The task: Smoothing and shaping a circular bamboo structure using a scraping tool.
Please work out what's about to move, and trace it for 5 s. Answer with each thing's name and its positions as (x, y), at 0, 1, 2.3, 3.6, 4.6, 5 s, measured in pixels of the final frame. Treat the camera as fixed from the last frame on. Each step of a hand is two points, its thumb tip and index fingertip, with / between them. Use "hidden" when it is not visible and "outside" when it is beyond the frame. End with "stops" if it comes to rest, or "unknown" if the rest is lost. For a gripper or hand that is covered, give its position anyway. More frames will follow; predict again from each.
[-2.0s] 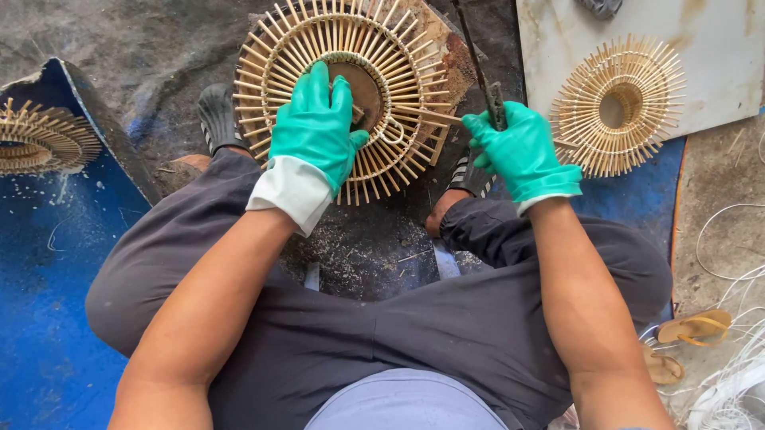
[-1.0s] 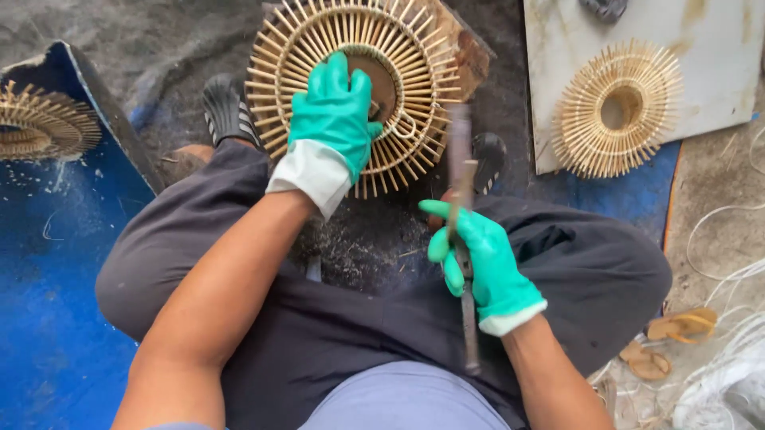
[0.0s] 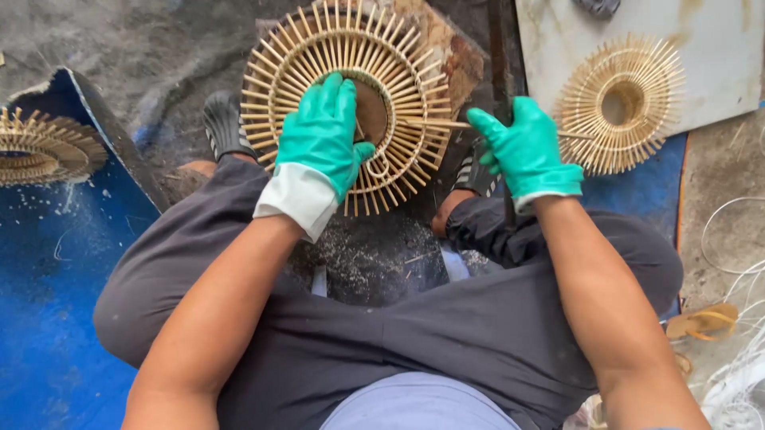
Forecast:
large spoked bamboo wheel: (347, 105) (343, 107) (334, 115) (323, 104) (337, 107) (334, 109)
long dark metal blade: (502, 102) (484, 91) (476, 88) (473, 74) (577, 104) (551, 196)
thin flat bamboo stick: (500, 129) (485, 108) (479, 95) (477, 94) (496, 145) (402, 185)
left hand: (371, 153)/(346, 83) (364, 150)/(346, 82) (335, 147)/(351, 93) (342, 138)/(324, 88) (358, 138)/(336, 74) (345, 129)/(335, 75)
right hand: (471, 115)/(489, 122) (454, 95)/(488, 78) (443, 84)/(470, 88) (441, 81)/(465, 86) (525, 89)/(504, 99) (442, 164)/(431, 153)

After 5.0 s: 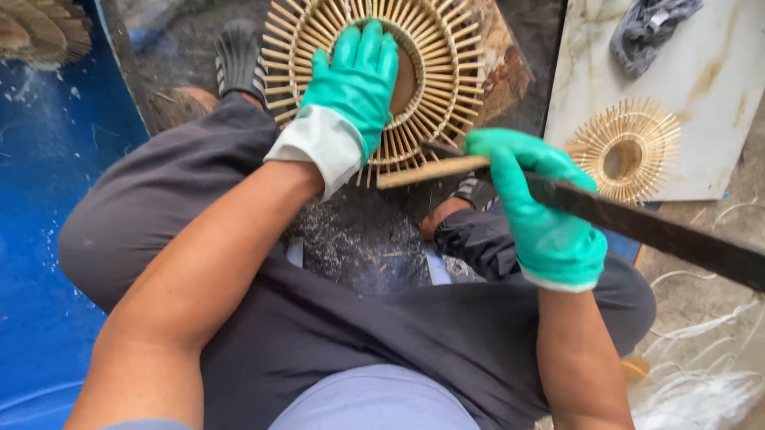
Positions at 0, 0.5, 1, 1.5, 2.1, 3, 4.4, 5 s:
long dark metal blade: (604, 213) (637, 113) (530, 110) (573, 106) (638, 112) (552, 106) (535, 107) (585, 94)
thin flat bamboo stick: (448, 167) (549, 133) (509, 127) (521, 116) (527, 102) (521, 129) (521, 119) (527, 72)
left hand: (377, 99)/(386, 39) (375, 102)/(393, 40) (384, 111)/(391, 42) (373, 96)/(390, 45) (380, 97)/(405, 49) (389, 101)/(408, 49) (390, 111)/(392, 39) (362, 87)/(385, 37)
right hand: (498, 156)/(488, 143) (537, 123)/(548, 131) (487, 112)/(506, 118) (517, 107)/(518, 119) (541, 93)/(542, 94) (504, 113)/(513, 125) (504, 100)/(516, 105) (545, 85)/(544, 103)

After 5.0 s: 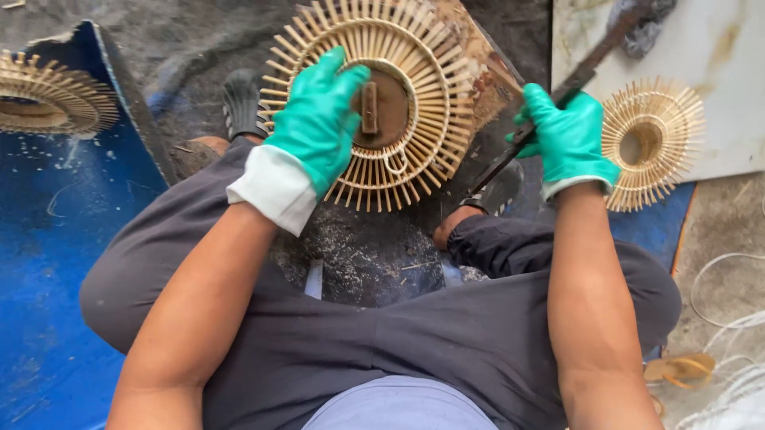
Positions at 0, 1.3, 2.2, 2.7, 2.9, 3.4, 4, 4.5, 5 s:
large spoked bamboo wheel: (367, 103) (382, 135) (355, 111) (348, 97) (351, 95) (345, 98) (341, 94) (336, 77) (334, 75)
long dark metal blade: (564, 93) (567, 107) (581, 92) (558, 95) (534, 85) (486, 107) (468, 73) (448, 51) (452, 35)
thin flat bamboo stick: (508, 79) (469, 145) stops
left hand: (347, 116)/(361, 70) (304, 110)/(307, 89) (383, 160)/(374, 100) (374, 150)/(371, 63) (380, 143)/(365, 59) (364, 148)/(372, 62) (373, 144)/(368, 68) (354, 129)/(383, 84) (345, 134)/(383, 84)
right hand: (523, 90)/(527, 106) (527, 120)/(502, 127) (540, 111)/(509, 121) (524, 105)/(498, 120) (498, 101)/(494, 100) (460, 107)/(461, 119) (461, 84)/(456, 89) (452, 88)/(448, 96) (449, 94)/(441, 102)

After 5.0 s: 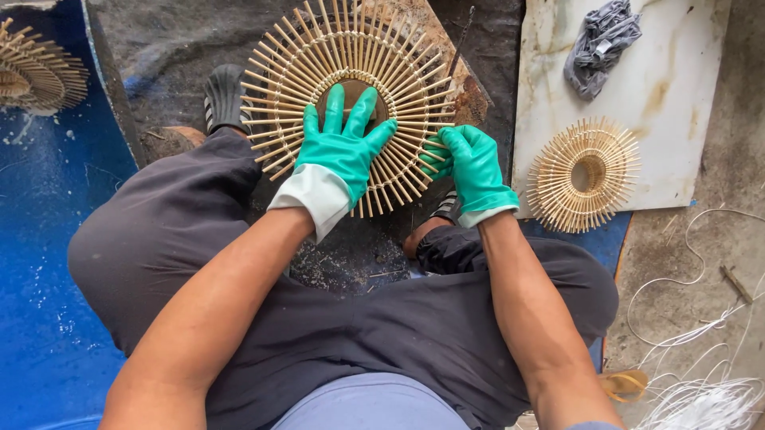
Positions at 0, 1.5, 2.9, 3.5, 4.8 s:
large spoked bamboo wheel: (349, 105) (351, 120) (367, 107) (360, 115) (374, 95)
long dark metal blade: (452, 84) (451, 151) (457, 237) (452, 234) (473, 130)
left hand: (353, 158)/(392, 117) (364, 162)/(345, 94) (375, 142)/(391, 80) (366, 150)/(392, 104) (388, 134)/(381, 72)
right hand: (446, 132)/(438, 138) (463, 129)/(440, 149) (466, 221)/(466, 203) (458, 213)/(456, 199) (458, 119)/(475, 106)

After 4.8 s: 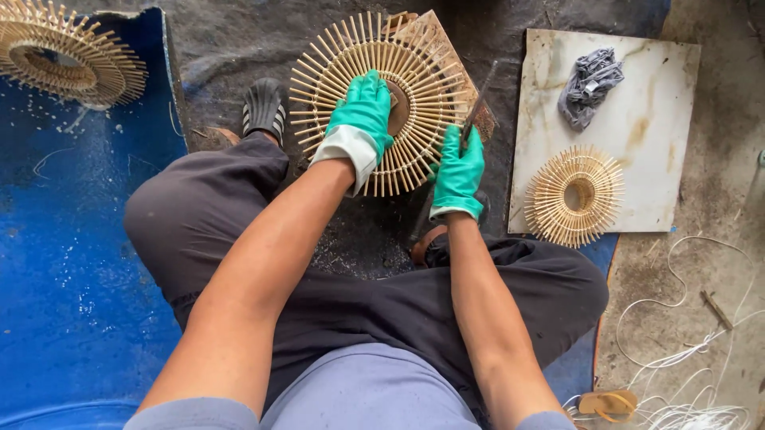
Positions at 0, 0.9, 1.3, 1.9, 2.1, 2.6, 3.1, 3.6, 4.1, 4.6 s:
long dark metal blade: (464, 137) (447, 225) (442, 233) (452, 220) (456, 215) (454, 223) (458, 223) stops
left hand: (388, 139)/(385, 84) (389, 135)/(387, 80) (387, 138)/(384, 80) (384, 119)/(388, 89) (390, 132)/(390, 90) (378, 137)/(393, 108) (390, 146)/(395, 106) (387, 144)/(401, 93) (394, 139)/(398, 85) (399, 141)/(400, 80)
right hand: (451, 127)/(466, 118) (451, 204)/(440, 203) (447, 216)/(435, 216) (454, 203)/(448, 195) (458, 202)/(452, 192) (465, 201)/(460, 193) (465, 200)/(460, 186) (460, 203)/(455, 189) (474, 201)/(469, 189) (467, 201)/(461, 189)

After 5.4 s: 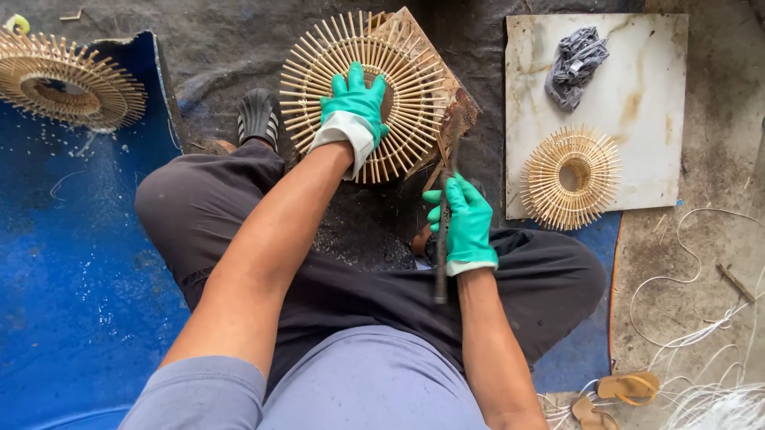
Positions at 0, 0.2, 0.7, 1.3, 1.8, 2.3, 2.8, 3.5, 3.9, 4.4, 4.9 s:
left hand: (382, 133)/(380, 74) (382, 133)/(381, 76) (376, 135)/(384, 75) (380, 131)/(383, 78) (389, 130)/(383, 74) (375, 124)/(387, 85) (378, 130)/(391, 86) (383, 131)/(384, 90) (376, 124)/(387, 86) (379, 129)/(383, 80) (382, 130)/(375, 75)

